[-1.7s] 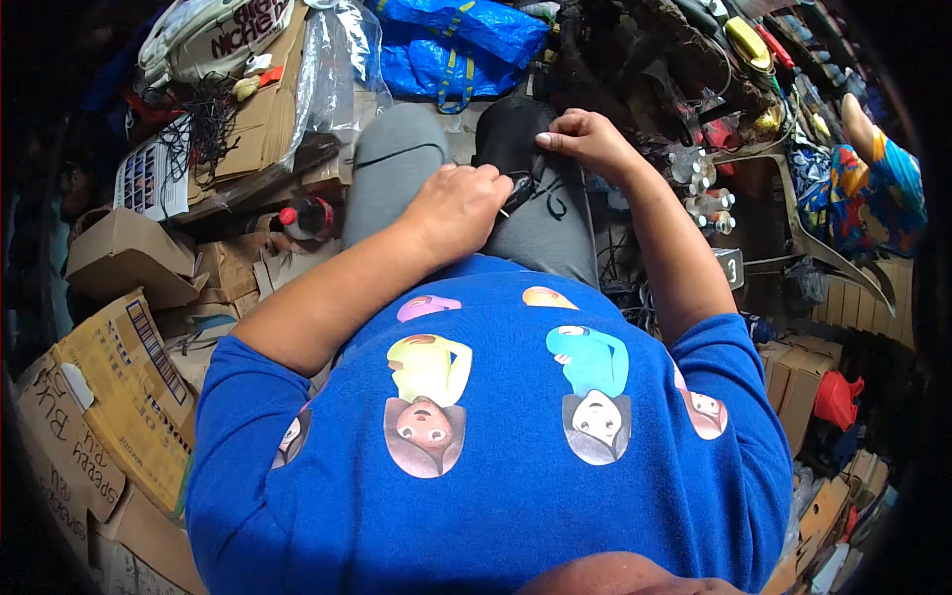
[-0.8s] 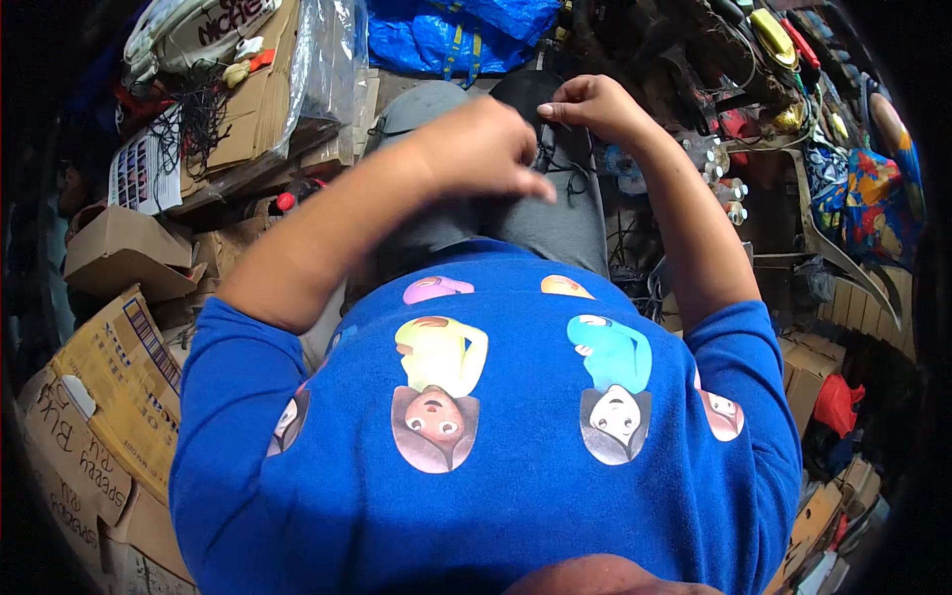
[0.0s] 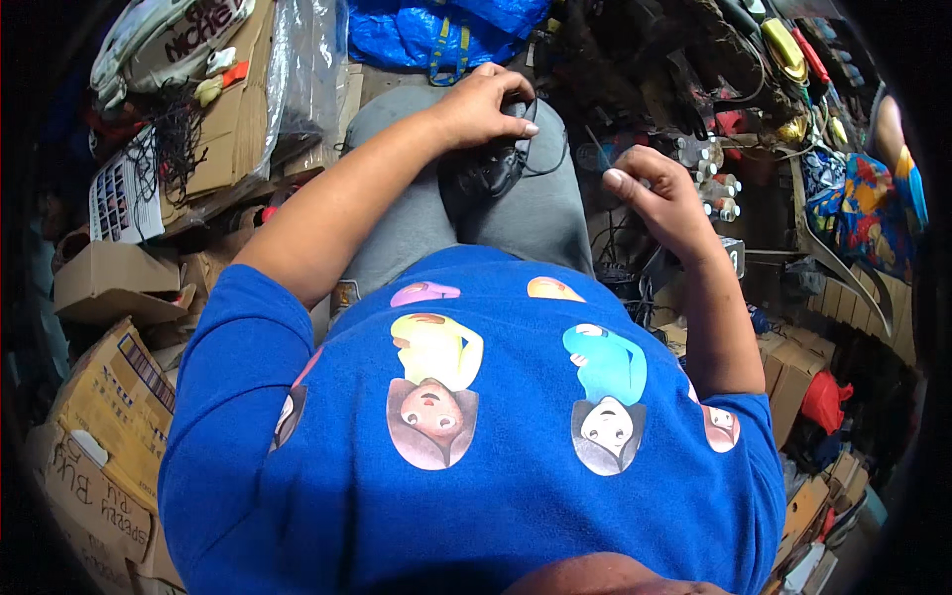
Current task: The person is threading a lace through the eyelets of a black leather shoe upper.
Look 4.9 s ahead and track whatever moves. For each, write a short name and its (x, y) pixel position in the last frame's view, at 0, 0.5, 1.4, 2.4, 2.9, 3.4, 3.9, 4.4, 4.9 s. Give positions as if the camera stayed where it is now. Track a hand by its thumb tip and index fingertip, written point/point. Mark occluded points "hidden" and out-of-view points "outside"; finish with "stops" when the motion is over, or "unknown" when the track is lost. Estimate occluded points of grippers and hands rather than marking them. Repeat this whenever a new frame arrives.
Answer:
black leather shoe upper: (488, 161) (497, 157) (497, 156) (501, 151) (496, 150) (497, 150) stops
black shoelace: (553, 164) (535, 161) (534, 158) (517, 154) (516, 159) (512, 149) (509, 148) (488, 124) (500, 151)
left hand: (531, 130)/(528, 97) (523, 134)/(531, 122) (522, 140)/(537, 131) outside (469, 142)/(470, 128) (494, 147)/(489, 143) (458, 146)/(472, 133) (361, 43)/(350, 38) (427, 158)/(457, 147)
right hand: (605, 182)/(605, 177) (566, 177)/(551, 158) (561, 172)/(543, 154) (554, 171)/(541, 155) (551, 174)/(543, 157) (526, 144)/(546, 115) (526, 145)/(547, 115) (530, 146)/(551, 115) (559, 171)/(551, 160)

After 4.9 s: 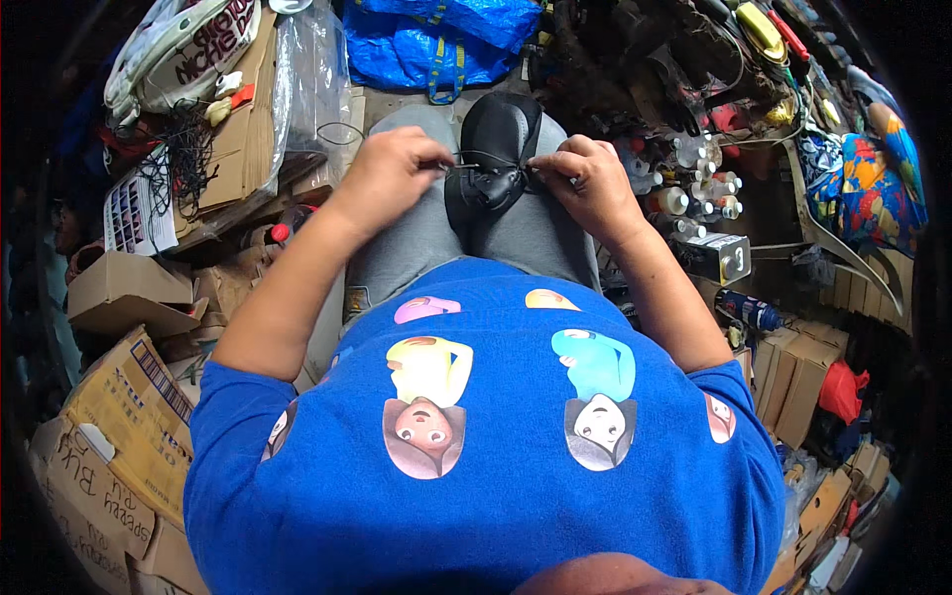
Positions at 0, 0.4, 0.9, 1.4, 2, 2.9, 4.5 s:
black shoelace: (491, 161) (518, 165) (517, 166) (514, 162) (510, 167) (534, 165) (514, 153)
left hand: (422, 171)/(450, 159) (476, 157)/(497, 151) (478, 163)/(498, 154) (482, 167)/(499, 156) (500, 171)/(501, 158) (490, 154)/(494, 151) (64, 166)/(56, 160)
right hand: (549, 176)/(540, 166) (553, 182)/(536, 168) (552, 181)/(533, 166) (547, 185)/(530, 166) (529, 173)/(526, 162) (585, 142)/(589, 135) (761, 272)/(765, 266)

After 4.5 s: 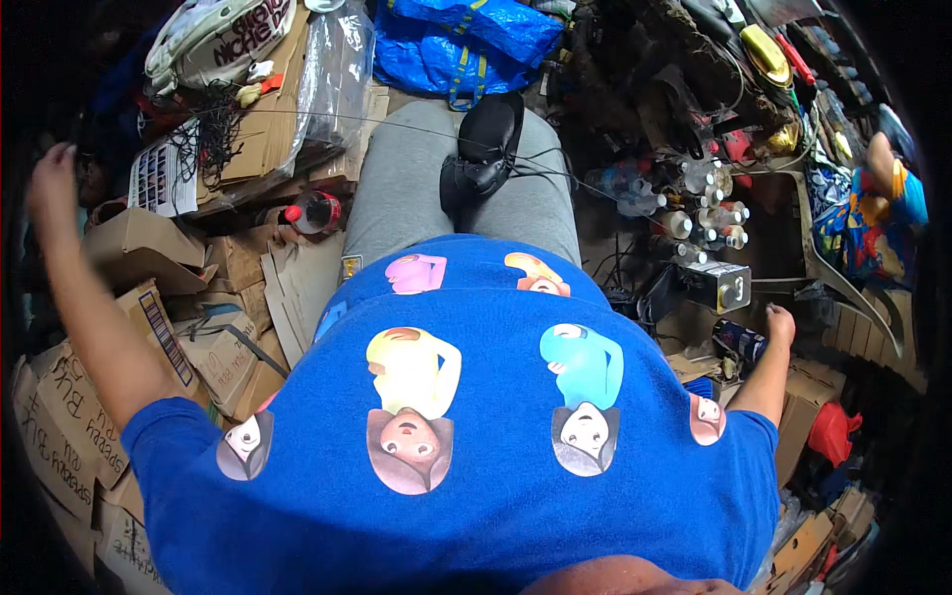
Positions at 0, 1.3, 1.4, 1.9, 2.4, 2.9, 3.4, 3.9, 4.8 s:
left hand: (92, 130)/(85, 123) (441, 154)/(451, 139) (445, 161)/(443, 152) (170, 104)/(167, 93) (510, 156)/(516, 124) (506, 158)/(510, 149) (490, 163)/(515, 156) (492, 150)/(508, 136) (369, 150)/(361, 156)
right hand: (755, 298)/(760, 292) (629, 187)/(636, 195) (657, 192)/(664, 202) (690, 212)/(683, 212) (544, 160)/(540, 150) (530, 170)/(526, 159) (533, 175)/(526, 169) (534, 167)/(526, 161) (566, 163)/(576, 162)

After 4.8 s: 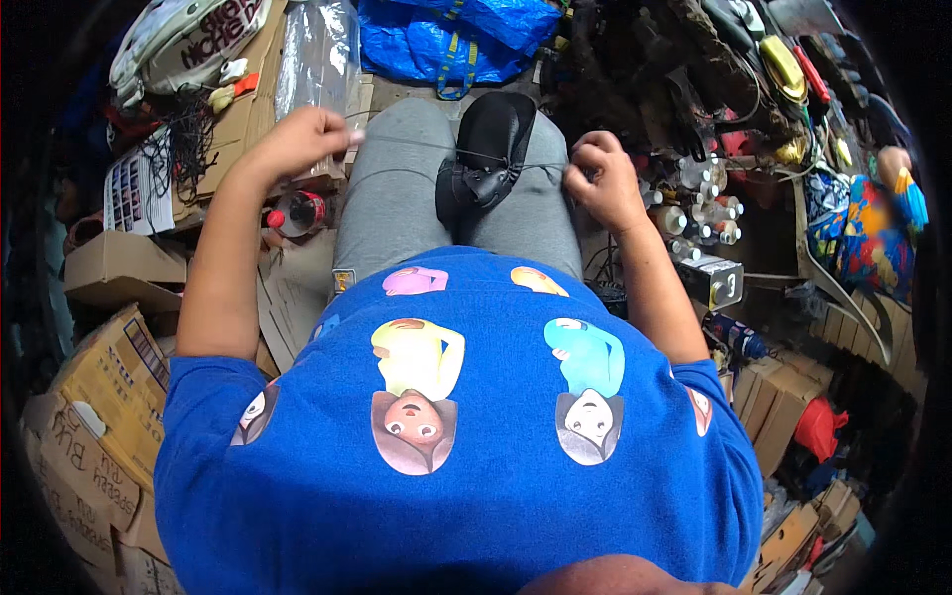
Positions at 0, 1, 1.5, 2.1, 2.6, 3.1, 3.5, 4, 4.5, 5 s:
black shoelace: (506, 164) (533, 174) (535, 172) (554, 185) (529, 174) (529, 168) (530, 173) (533, 170) stops
left hand: (358, 152)/(349, 157) (437, 96)/(432, 72) (529, 156)/(524, 111) (508, 142)/(509, 115) (508, 147)/(521, 141) (515, 148)/(525, 142) (507, 149)/(524, 146) (500, 156)/(523, 145) stops
right hand: (570, 166)/(580, 165) (624, 186)/(629, 161) (544, 193)/(551, 187) (663, 188)/(657, 172) (552, 182)/(540, 164) (543, 178)/(530, 162) (542, 185)/(534, 169) (546, 174)/(532, 159) (563, 172)/(535, 157) (548, 168)/(531, 158)

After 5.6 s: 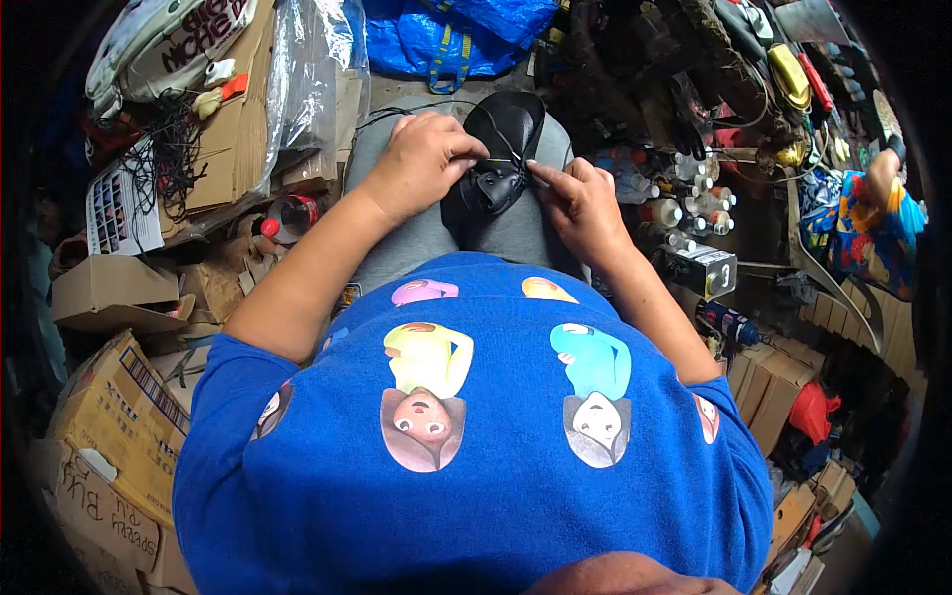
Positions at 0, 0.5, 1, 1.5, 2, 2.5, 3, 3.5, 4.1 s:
black shoelace: (512, 158) (513, 160) (517, 166) (517, 166) (520, 166) (519, 168) (520, 168) (519, 171) (533, 161)
left hand: (469, 165)/(480, 156) (475, 165)/(485, 159) (471, 157)/(495, 151) (485, 152)/(503, 148) (464, 159)/(502, 153) (461, 157)/(496, 152) (499, 169)/(507, 157) (501, 163)/(497, 152) (492, 163)/(492, 157)
right hand: (550, 200)/(529, 173) (555, 198)/(531, 169) (572, 178)/(536, 158) (559, 178)/(529, 161) (557, 182)/(531, 161) (552, 182)/(529, 161) (538, 181)/(528, 160) (525, 169)/(530, 164) (596, 163)/(593, 159)

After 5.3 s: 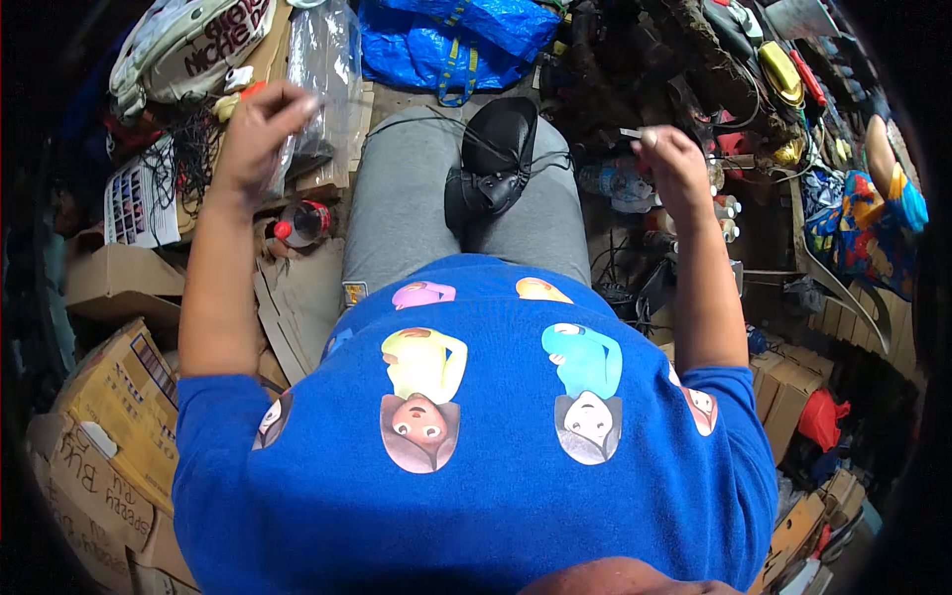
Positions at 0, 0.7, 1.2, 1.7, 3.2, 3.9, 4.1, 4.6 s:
left hand: (309, 107)/(317, 104) (46, 222)/(39, 217) (465, 163)/(479, 141) (287, 131)/(294, 131) (504, 165)/(523, 161) (497, 150)/(506, 117) (488, 172)/(495, 158) (429, 65)/(457, 89)
right hand: (649, 139)/(639, 136) (769, 259)/(771, 256) (541, 178)/(547, 165) (686, 199)/(681, 200) (547, 182)/(532, 172) (540, 164)/(536, 159) (542, 192)/(545, 174) (634, 124)/(630, 148)

